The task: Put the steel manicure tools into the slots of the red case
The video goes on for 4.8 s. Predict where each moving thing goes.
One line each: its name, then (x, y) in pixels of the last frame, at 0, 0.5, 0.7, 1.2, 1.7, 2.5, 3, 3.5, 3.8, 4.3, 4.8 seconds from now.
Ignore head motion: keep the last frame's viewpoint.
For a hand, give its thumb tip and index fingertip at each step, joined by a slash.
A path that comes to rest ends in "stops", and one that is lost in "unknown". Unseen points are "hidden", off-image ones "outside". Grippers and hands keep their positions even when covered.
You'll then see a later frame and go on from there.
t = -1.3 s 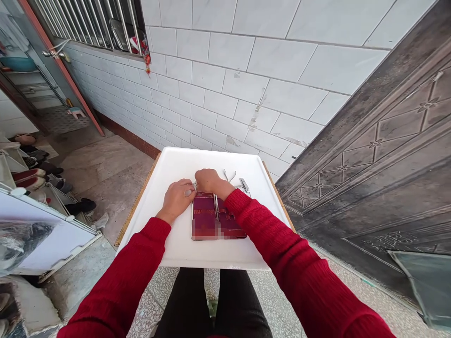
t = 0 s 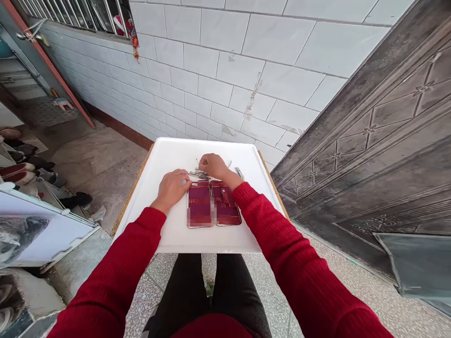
slim steel manicure pick: (202, 163) (195, 180) (195, 182) (192, 184) (191, 184) hidden hidden hidden hidden hidden hidden
right hand: (201, 169)/(200, 170) (195, 186)/(191, 179) (195, 186)/(193, 178) (195, 184)/(191, 182) (196, 184)/(191, 187) (209, 175)/(204, 177) (207, 175)/(205, 178) (206, 173)/(206, 176) (207, 172)/(206, 173) (203, 173)/(202, 177) (203, 174)/(200, 175)

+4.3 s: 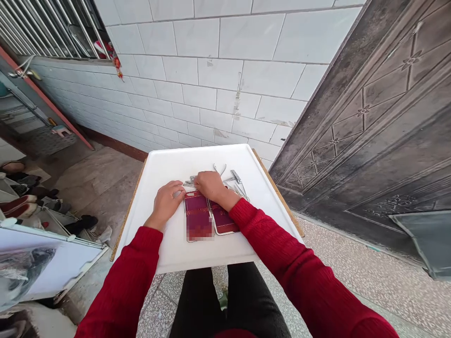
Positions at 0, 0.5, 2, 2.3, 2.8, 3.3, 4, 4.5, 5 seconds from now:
slim steel manicure pick: hidden hidden (191, 200) (189, 202) (189, 203) (190, 211) stops
right hand: (198, 182)/(198, 186) (198, 183)/(196, 184) (192, 197)/(188, 187) (191, 197)/(186, 188) (193, 194)/(188, 196) (193, 198)/(189, 202) (207, 179)/(204, 182) stops

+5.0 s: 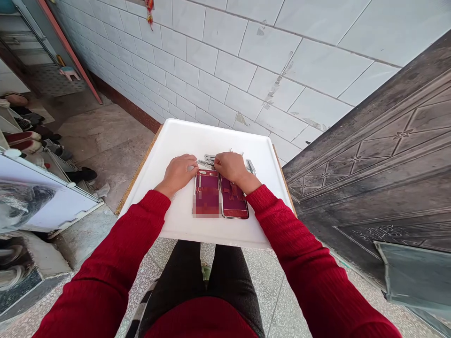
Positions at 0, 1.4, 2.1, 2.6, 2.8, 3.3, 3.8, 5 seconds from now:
right hand: (218, 163)/(217, 166) (222, 160)/(219, 164) (213, 165)/(210, 169) (225, 158)/(221, 161) (222, 160)/(219, 163) (219, 158)/(219, 161) (217, 157)/(216, 156) (212, 163)/(211, 166)

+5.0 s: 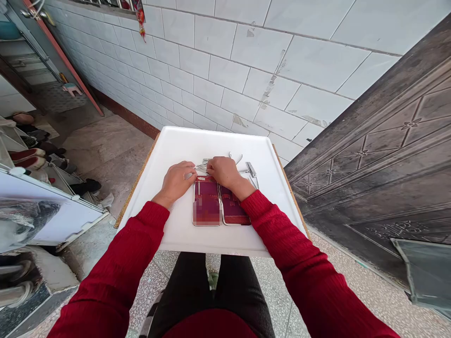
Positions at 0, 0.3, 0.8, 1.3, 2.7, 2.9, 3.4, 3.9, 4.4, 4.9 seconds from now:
slim steel cuticle pusher: hidden hidden (206, 161) (204, 176) (202, 193) stops
slim steel manicure stick: hidden hidden hidden hidden hidden hidden hidden (202, 166) (209, 165) (206, 183)
right hand: (211, 168)/(210, 172) (210, 168)/(209, 170) (211, 167)/(206, 156) (203, 177)/(204, 166) (207, 181)/(201, 182) (213, 174)/(207, 174) (210, 167)/(208, 170) (208, 167)/(207, 169) (208, 168)/(208, 163) (203, 178)/(203, 169)

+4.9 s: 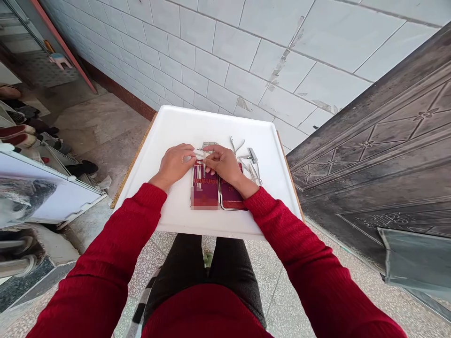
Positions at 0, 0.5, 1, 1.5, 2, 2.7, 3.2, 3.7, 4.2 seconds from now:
slim steel manicure stick: (204, 167) (203, 170) (202, 170) (202, 171) (202, 179) stops
thin steel manicure tool: hidden hidden hidden hidden hidden hidden (205, 148) (205, 159) (203, 169)
right hand: (201, 162)/(202, 153) (201, 162)/(201, 153) (203, 163)/(201, 159) (207, 163)/(202, 164) (205, 166)/(202, 170) (213, 151)/(211, 153) (211, 150)/(209, 151) (207, 165)/(201, 151) (205, 166)/(201, 158)

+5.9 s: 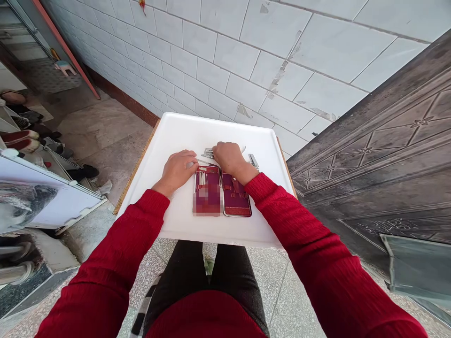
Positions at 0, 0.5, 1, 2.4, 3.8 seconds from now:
thin steel manicure rod: (213, 153) (219, 149) (208, 173) (210, 184) (210, 184)
right hand: (219, 154)/(217, 156) (223, 154)/(218, 147) (208, 174)/(204, 163) (227, 160)/(221, 162) (208, 160)/(205, 158)

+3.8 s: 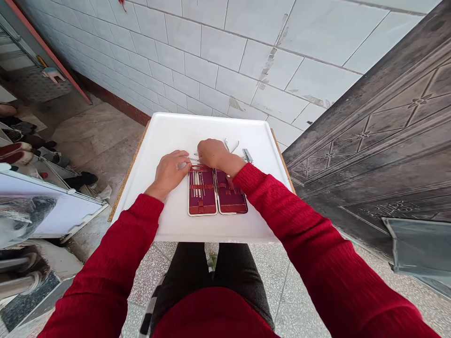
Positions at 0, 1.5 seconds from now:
flat steel manicure tool: (198, 156) (205, 173)
right hand: (202, 159)/(199, 157) (204, 171)/(200, 163)

